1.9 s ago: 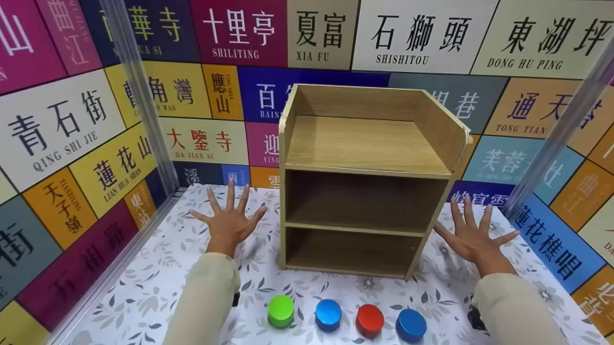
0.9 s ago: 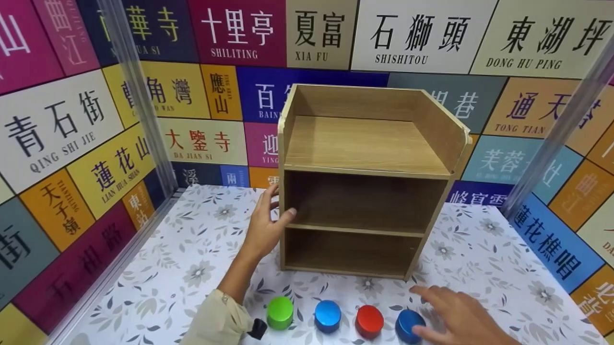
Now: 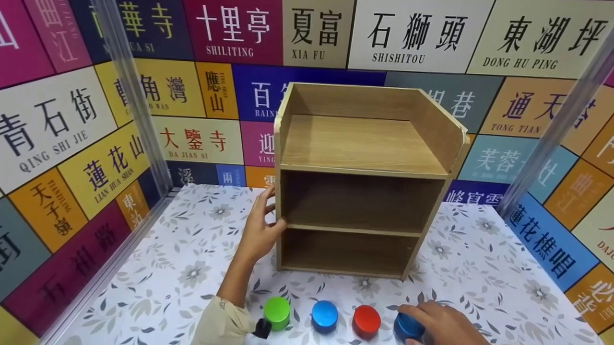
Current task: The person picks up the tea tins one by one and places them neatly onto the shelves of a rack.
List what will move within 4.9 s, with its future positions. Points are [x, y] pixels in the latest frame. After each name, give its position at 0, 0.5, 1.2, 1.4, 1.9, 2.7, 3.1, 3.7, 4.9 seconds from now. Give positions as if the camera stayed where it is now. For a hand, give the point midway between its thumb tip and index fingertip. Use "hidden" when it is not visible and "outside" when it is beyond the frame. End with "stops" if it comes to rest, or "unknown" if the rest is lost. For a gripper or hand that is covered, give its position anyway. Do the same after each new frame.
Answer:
blue round tea tin: [408, 327] [408, 309] [416, 282] [419, 268] [428, 236] [430, 179] [426, 160] [420, 156] [420, 157]
right hand: [402, 321] [403, 304] [409, 274] [414, 261] [424, 228] [427, 169] [423, 149] [418, 143] [443, 158]

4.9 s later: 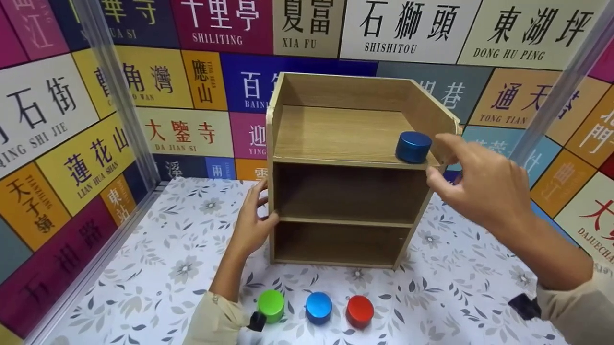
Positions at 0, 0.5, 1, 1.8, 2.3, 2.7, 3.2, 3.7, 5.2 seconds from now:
red round tea tin: [360, 311] [360, 311] [360, 311] [360, 312] [359, 311] [359, 311] [360, 310] [365, 302] [370, 251]
right hand: [437, 148] [398, 223] [368, 276] [358, 306] [359, 308] [357, 308] [360, 306] [364, 298] [366, 249]

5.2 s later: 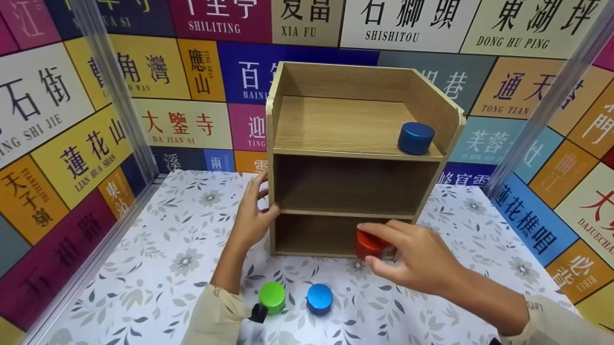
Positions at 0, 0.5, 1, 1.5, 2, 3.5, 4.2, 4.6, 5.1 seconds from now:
red round tea tin: [371, 243] [374, 223] [381, 190] [385, 153] [385, 129] [381, 135] stops
right hand: [368, 241] [369, 220] [377, 183] [384, 145] [382, 121] [379, 127] [393, 94] [383, 150] [350, 229]

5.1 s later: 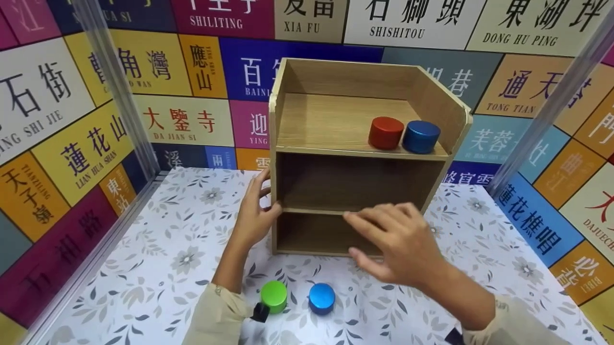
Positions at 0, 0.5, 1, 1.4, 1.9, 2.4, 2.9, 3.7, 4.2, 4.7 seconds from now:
blue round tea tin: [321, 298] [321, 298] [321, 298] [321, 298] [321, 298] [321, 297] [321, 298] [324, 289] [331, 279] [336, 266]
right hand: [354, 229] [333, 274] [321, 296] [320, 300] [320, 299] [320, 299] [320, 298] [324, 289] [328, 277] [333, 264]

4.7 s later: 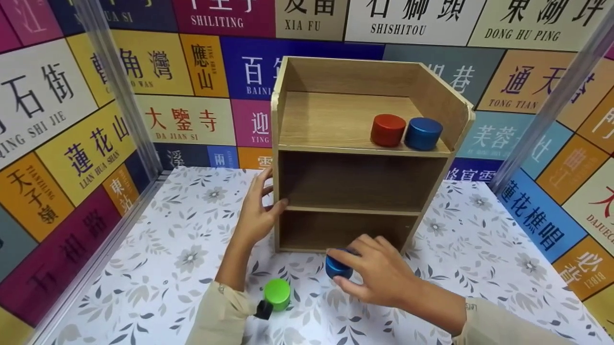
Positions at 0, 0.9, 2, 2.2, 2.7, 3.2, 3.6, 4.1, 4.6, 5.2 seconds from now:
blue round tea tin: [340, 264] [342, 232] [351, 168] [353, 152] [355, 123] [355, 119] [358, 123] [358, 127] stops
right hand: [336, 261] [338, 228] [347, 163] [350, 146] [351, 117] [351, 110] [353, 113] [353, 118] [353, 120] [355, 106]

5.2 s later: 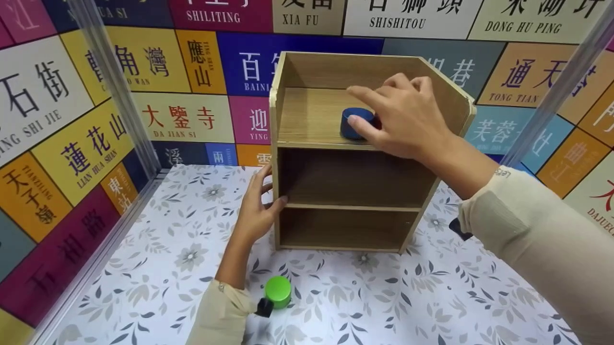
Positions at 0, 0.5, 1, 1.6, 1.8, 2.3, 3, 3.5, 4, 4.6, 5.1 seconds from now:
green round tea tin: [278, 291] [278, 291] [278, 291] [278, 291] [278, 292] [277, 292] [278, 292] [282, 289] [295, 270] [310, 254] [314, 235]
right hand: [355, 101] [354, 120] [303, 220] [281, 280] [279, 286] [278, 288] [281, 288] [284, 283] [294, 264] [308, 249] [311, 229]

